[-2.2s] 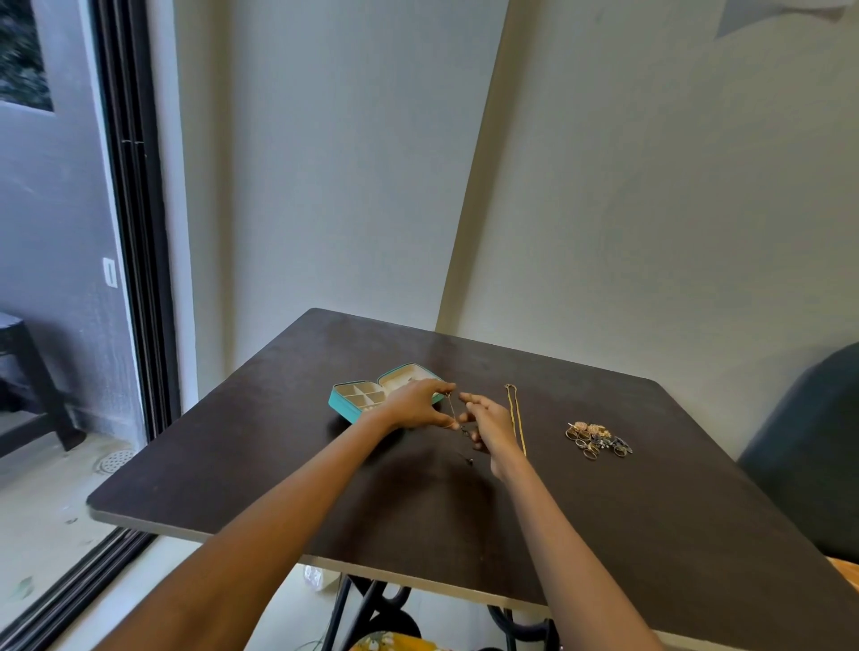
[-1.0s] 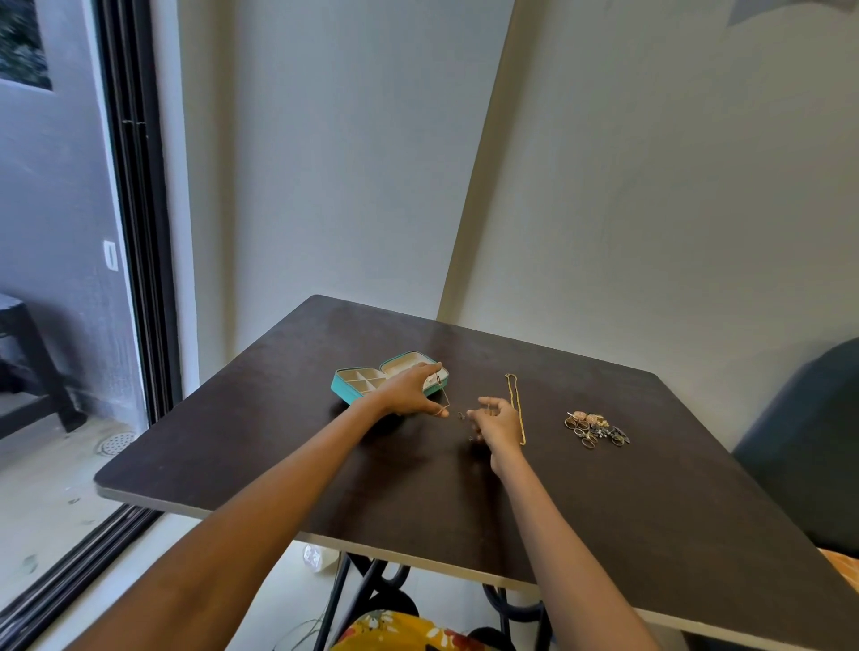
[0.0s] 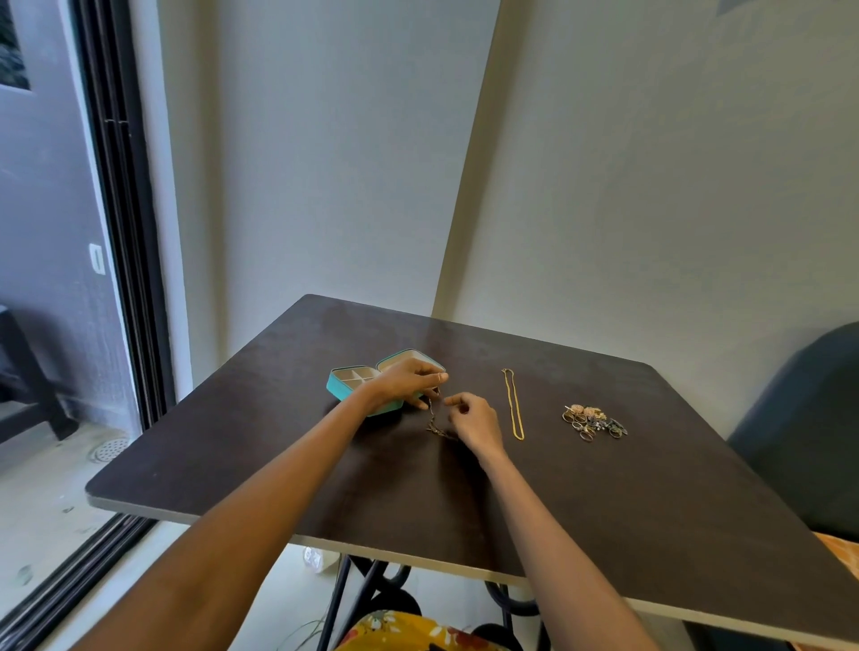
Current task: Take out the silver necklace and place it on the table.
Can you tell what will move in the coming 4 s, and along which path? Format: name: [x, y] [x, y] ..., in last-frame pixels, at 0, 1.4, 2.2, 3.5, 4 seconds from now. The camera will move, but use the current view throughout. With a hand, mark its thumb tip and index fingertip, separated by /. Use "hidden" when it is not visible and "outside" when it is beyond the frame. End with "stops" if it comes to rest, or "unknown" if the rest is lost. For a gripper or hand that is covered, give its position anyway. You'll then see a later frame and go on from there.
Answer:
thin silver pendant necklace: [434, 423] [440, 417] [443, 386] [424, 378] [421, 377]
left hand: [444, 379]/[445, 380] [434, 363]/[442, 375] [427, 352]/[437, 349] [421, 354]/[434, 348] [412, 359]/[424, 348]
right hand: [451, 407]/[439, 404] [454, 390]/[447, 394] [452, 381]/[445, 383] [424, 383]/[431, 387] [435, 377]/[438, 381]

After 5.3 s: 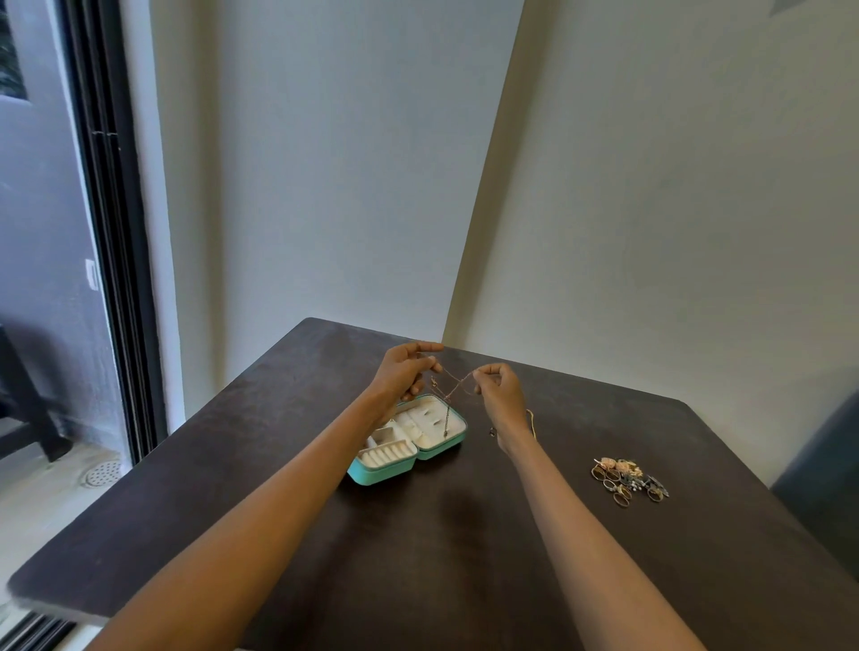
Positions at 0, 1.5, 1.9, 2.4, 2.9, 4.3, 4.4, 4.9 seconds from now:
thin silver pendant necklace: [454, 391] [453, 400] [452, 387] [450, 396] [463, 406] [439, 419] [443, 428] [450, 436]
left hand: [428, 363]/[439, 350] [468, 304]/[477, 287] [467, 281]/[477, 262] [467, 282]/[476, 265] [464, 338]/[479, 327] [418, 338]/[428, 328] [415, 367]/[422, 355] [412, 425]/[424, 420]
right hand: [480, 373]/[478, 375] [449, 471]/[456, 485] [478, 460]/[466, 475] [476, 463]/[467, 472] [458, 416]/[449, 419] [460, 421]/[448, 426] [460, 419]/[447, 424] [452, 412]/[440, 415]

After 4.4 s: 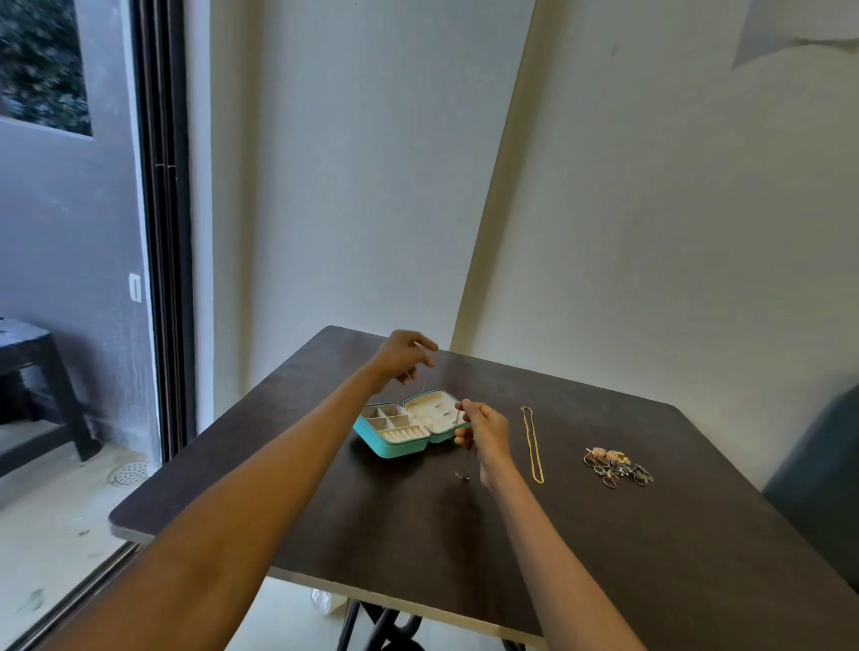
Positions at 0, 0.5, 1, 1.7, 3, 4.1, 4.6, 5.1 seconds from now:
thin silver pendant necklace: [450, 412] [455, 420] [475, 417] [501, 432] [502, 399] [504, 395] [512, 364] [512, 411]
left hand: [426, 360]/[432, 351] [423, 412]/[434, 409] [466, 405]/[467, 404] [478, 378]/[481, 384] [502, 329]/[513, 325] [502, 356]/[511, 369] [481, 383]/[493, 415] [501, 348]/[524, 374]
right hand: [465, 405]/[453, 409] [458, 398]/[448, 400] [479, 380]/[472, 381] [501, 409]/[496, 421] [503, 440]/[493, 436] [541, 368]/[531, 367] [557, 338]/[549, 336] [533, 349]/[523, 348]

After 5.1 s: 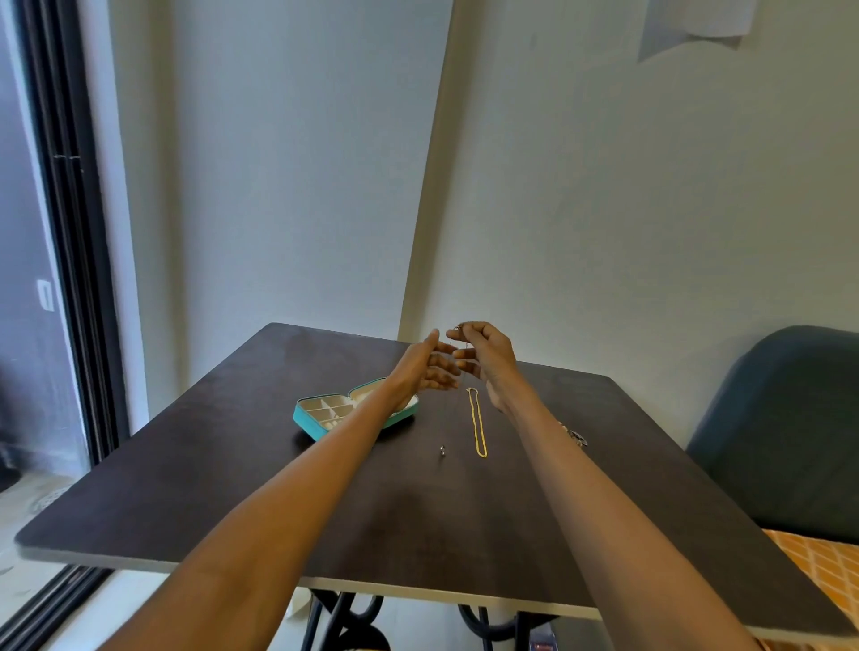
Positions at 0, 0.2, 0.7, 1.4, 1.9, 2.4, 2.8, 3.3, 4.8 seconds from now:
thin silver pendant necklace: [450, 389] [456, 381] [449, 385] [441, 439] [444, 422] [444, 415] [442, 411] [445, 415] [450, 412]
left hand: [437, 330]/[460, 354] [459, 332]/[469, 345] [455, 326]/[465, 326] [449, 367]/[450, 376] [441, 380]/[433, 380] [433, 380]/[434, 373] [442, 389]/[445, 385] [441, 384]/[446, 379] [442, 379]/[446, 371]
right hand: [466, 329]/[456, 329] [467, 329]/[460, 329] [471, 344]/[468, 349] [462, 362]/[453, 371] [440, 374]/[439, 387] [449, 374]/[444, 375] [433, 442]/[425, 440] [439, 458]/[429, 448] [443, 480]/[435, 443]

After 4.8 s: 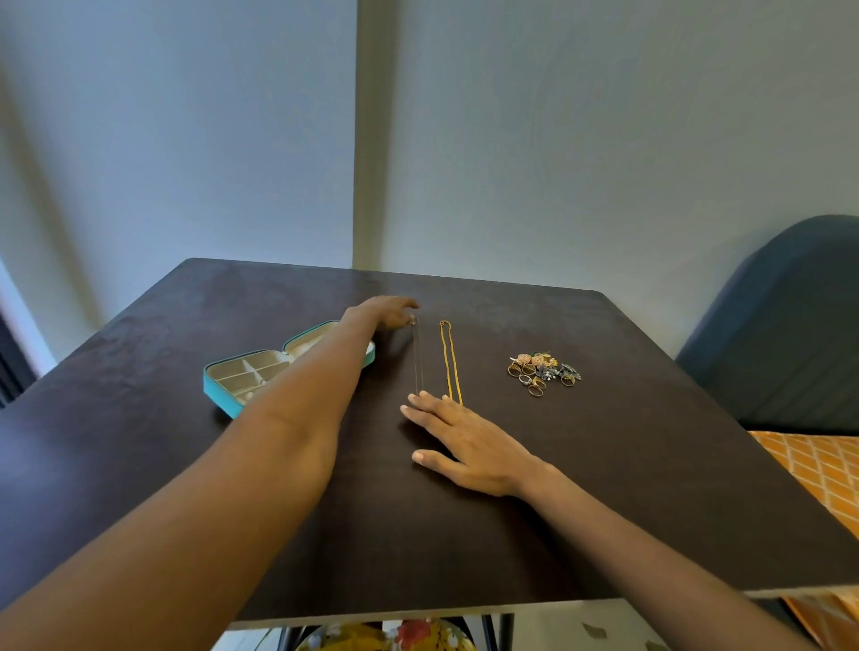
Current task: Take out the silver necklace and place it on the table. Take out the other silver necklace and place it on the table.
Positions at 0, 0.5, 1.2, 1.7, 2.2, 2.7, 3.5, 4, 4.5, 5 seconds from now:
teal jewelry box: [277, 368] [296, 372] [255, 376] [244, 377] [254, 371] stops
bright silver chain necklace: hidden hidden [257, 369] [257, 368] [254, 367] [260, 364] [292, 311] [341, 319] [354, 337] [386, 265]
left hand: [409, 315]/[414, 303] [310, 334]/[316, 310] [228, 369]/[239, 358] [234, 369]/[244, 349] [238, 364]/[245, 356] [247, 359]/[250, 357] [292, 257]/[306, 257] [325, 205]/[330, 215] [352, 236]/[352, 253] [363, 269]/[354, 331]
right hand: [413, 451]/[400, 403] [342, 368]/[342, 364] [270, 358]/[292, 364] [282, 350]/[285, 358] [274, 356]/[277, 357] [270, 359]/[274, 357] [297, 236]/[292, 241] [344, 235]/[338, 230] [393, 226]/[383, 236] [418, 214]/[407, 219]

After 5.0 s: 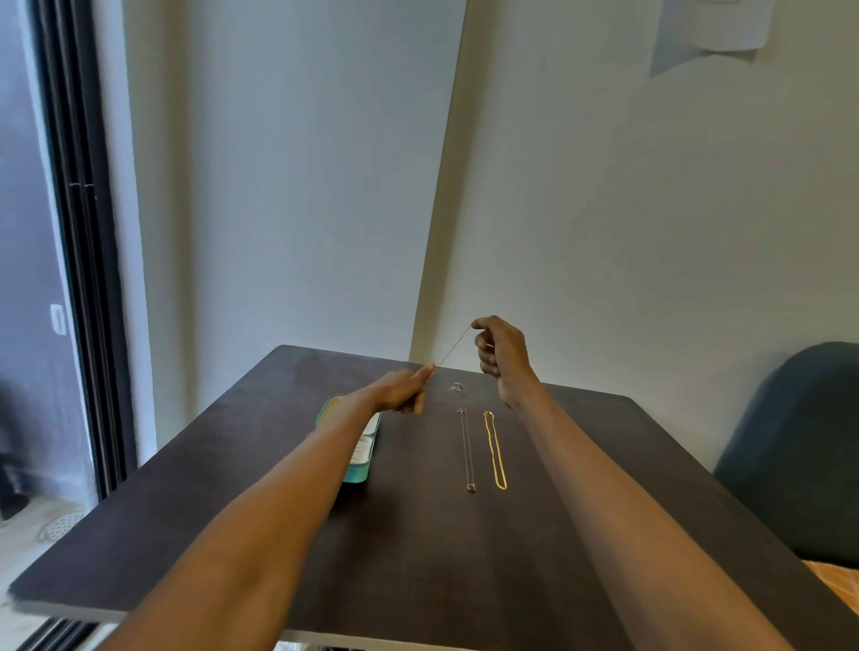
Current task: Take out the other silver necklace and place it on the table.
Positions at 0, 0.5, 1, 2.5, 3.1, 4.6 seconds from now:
bright silver chain necklace: [454, 362] [430, 410] [422, 425] [419, 440] [420, 439] [429, 428]
left hand: [433, 364]/[423, 411] [423, 387]/[438, 389] [428, 408]/[437, 413] [418, 395]/[424, 399] [412, 400]/[412, 407] [423, 403]/[431, 397]
right hand: [480, 329]/[473, 332] [429, 437]/[427, 445] [398, 452]/[397, 454] [445, 443]/[426, 434] [448, 446]/[431, 440] [405, 477]/[408, 445]

